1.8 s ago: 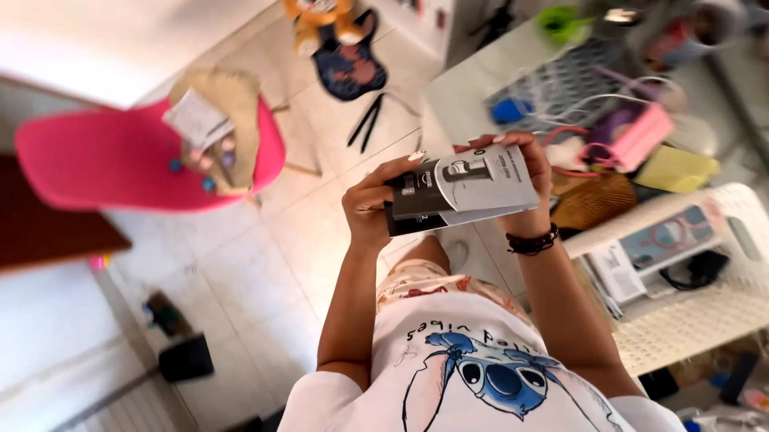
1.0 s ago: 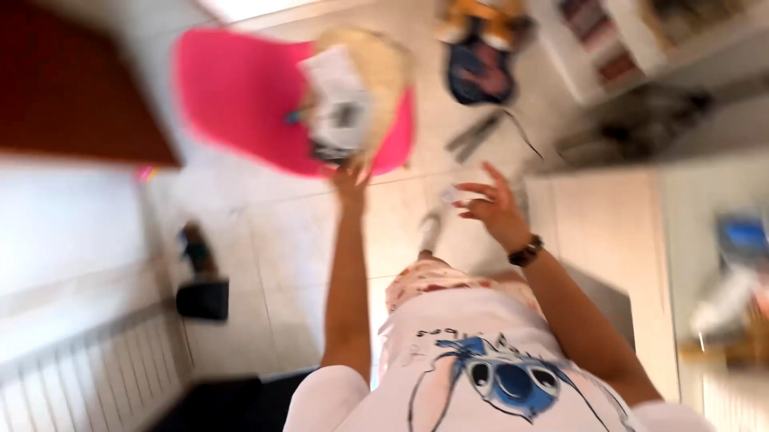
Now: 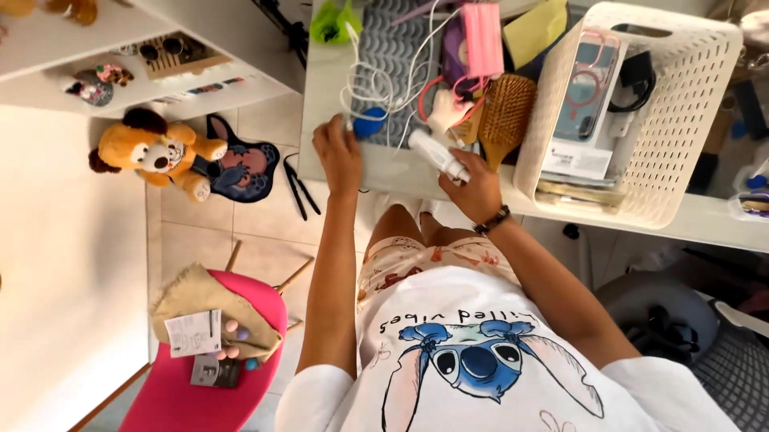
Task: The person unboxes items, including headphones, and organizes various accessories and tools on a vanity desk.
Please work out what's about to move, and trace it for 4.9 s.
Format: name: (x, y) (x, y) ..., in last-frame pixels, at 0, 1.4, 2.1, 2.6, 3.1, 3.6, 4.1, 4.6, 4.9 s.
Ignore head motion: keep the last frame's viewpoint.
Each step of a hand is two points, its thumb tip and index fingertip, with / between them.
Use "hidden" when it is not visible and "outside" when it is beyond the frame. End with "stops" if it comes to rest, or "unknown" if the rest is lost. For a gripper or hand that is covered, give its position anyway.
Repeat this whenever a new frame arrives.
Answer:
white spray bottle: (437, 155) (435, 181) (491, 179) (429, 164) (413, 155) (413, 155) (413, 155) (413, 155) (424, 154)
small clear bottle cap: (461, 175) (415, 143) (305, 124) (341, 145) (326, 154) hidden hidden hidden hidden
blue rubber air blower: (369, 122) (369, 122) (369, 122) (369, 122) (369, 122) (376, 98) (341, 130) (497, 192) (485, 206)
left hand: (351, 129)/(342, 113) (412, 131)/(418, 134) (305, 116)/(302, 117) (339, 144)/(331, 128) (329, 153)/(322, 144) (250, 257)/(250, 258) (284, 251)/(254, 259) (408, 194)/(410, 135) (426, 170)/(431, 143)
right hand: (442, 175)/(453, 147) (425, 211)/(432, 176) (501, 158)/(474, 157) (415, 174)/(415, 153) (432, 177)/(435, 130) (357, 132)/(357, 118) (348, 147)/(331, 116) (497, 198)/(505, 186) (480, 215)/(492, 200)

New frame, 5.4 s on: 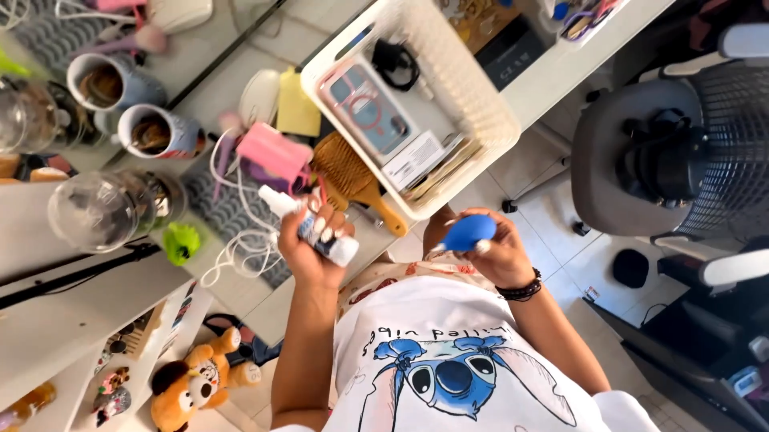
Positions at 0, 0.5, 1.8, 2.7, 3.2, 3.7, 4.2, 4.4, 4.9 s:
white spray bottle: (310, 227) (365, 126) (376, 45) stops
blue rubber air blower: (469, 233) (426, 90) (505, 111) (429, 93) (509, 40) (489, 69) stops
blue cleaning cloth: outside outside outside outside outside (636, 55) (638, 61) (582, 74) (553, 51)
black charger with coiled cable: (395, 64) (395, 58) (468, 106) stops
left hand: (306, 211)/(313, 208) (383, 132)/(350, 111) (395, 54)/(371, 25) (461, 78)/(434, 71) (529, 46)/(503, 18) (651, 60)/(629, 36) (660, 66)/(654, 49) (623, 57)/(627, 44) (537, 45)/(507, 51)
right hand: (469, 245)/(462, 221) (428, 94)/(416, 76) (511, 124)/(497, 83) outside outside (680, 4)/outside outside outside outside

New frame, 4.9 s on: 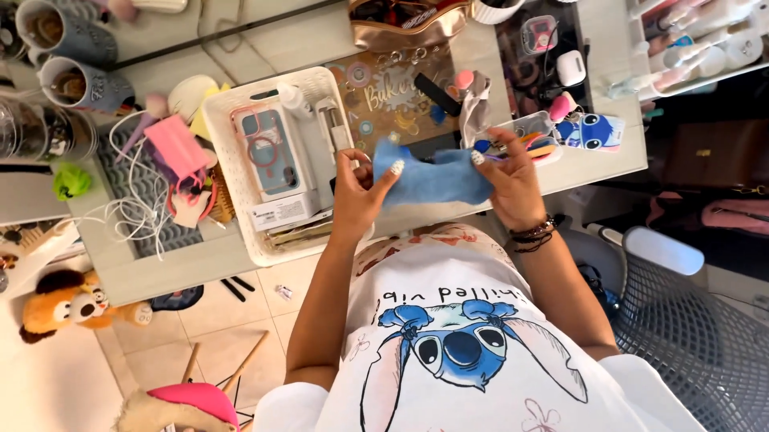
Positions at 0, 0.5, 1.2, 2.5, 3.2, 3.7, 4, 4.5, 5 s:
blue cleaning cloth: (433, 178) (430, 170) (442, 198) (476, 188) (311, 157) (273, 182) (285, 175) (312, 141) (308, 145)
thin black, yellow and blue tool: (431, 107) (431, 107) (431, 107) (432, 121) (219, 223) (229, 167) (242, 165) (215, 183) (259, 157)
left hand: (389, 172)/(368, 164) (387, 193)/(375, 173) (383, 192)/(384, 181) (430, 139)/(425, 132) (224, 231)/(223, 242) (231, 197)/(233, 210) (234, 187)/(233, 191) (215, 200)/(208, 203) (269, 189)/(271, 171)
right hand: (479, 163)/(486, 135) (510, 158)/(508, 139) (487, 207)/(489, 196) (494, 178)/(477, 171) (287, 144)/(277, 154) (257, 190)/(263, 167) (268, 191)/(269, 168) (311, 145)/(305, 137) (310, 170)/(299, 140)

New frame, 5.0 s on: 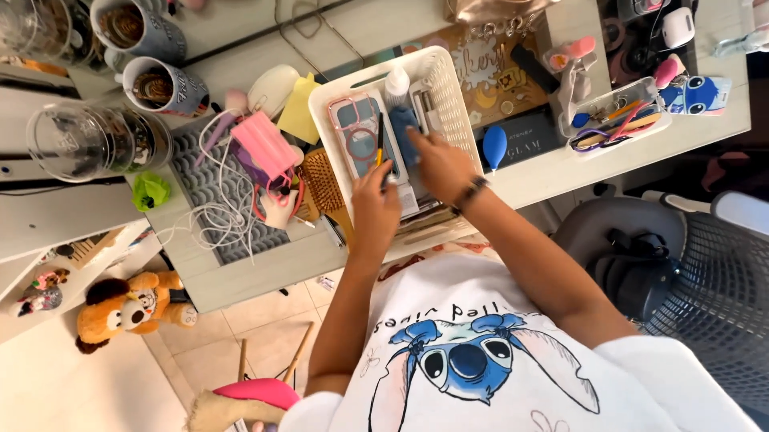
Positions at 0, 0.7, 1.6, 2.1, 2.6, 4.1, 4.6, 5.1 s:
blue rubber air blower: (494, 146) (493, 143) (407, 124) (458, 121) stops
blue cleaning cloth: (405, 134) (414, 113) stops
thin black, yellow and blue tool: (380, 151) (421, 123) hidden hidden hidden (471, 140) stops
pink power bank with cable: (264, 145) (264, 145) (260, 148) (205, 213) (219, 212) stops
white perforated plastic basket: (396, 146) (396, 146) (396, 146) (402, 150) (457, 139) (471, 135) stops
pale pink figurine-shaped case: (279, 208) (279, 208) (279, 208) (279, 208) hidden (400, 190) (546, 164) (534, 160)
small bottle with pink cap: (579, 49) (579, 49) (579, 49) (579, 49) (579, 49) (579, 49) (588, 44) (633, 8)
left hand: (394, 185)/(394, 165) (427, 158)/(430, 147) (267, 176)/(240, 177) (200, 228)/(200, 228) (280, 174)/(248, 146) (389, 183)/(414, 156) (597, 161)/(560, 138) (597, 162)/(567, 130)
right hand: (428, 161)/(417, 130) (493, 157)/(511, 127) (406, 151)/(397, 123) (454, 155)/(439, 131) (508, 148)/(496, 118) (625, 61)/(630, 23) (576, 62)/(583, 33) (592, 38)/(614, 2)

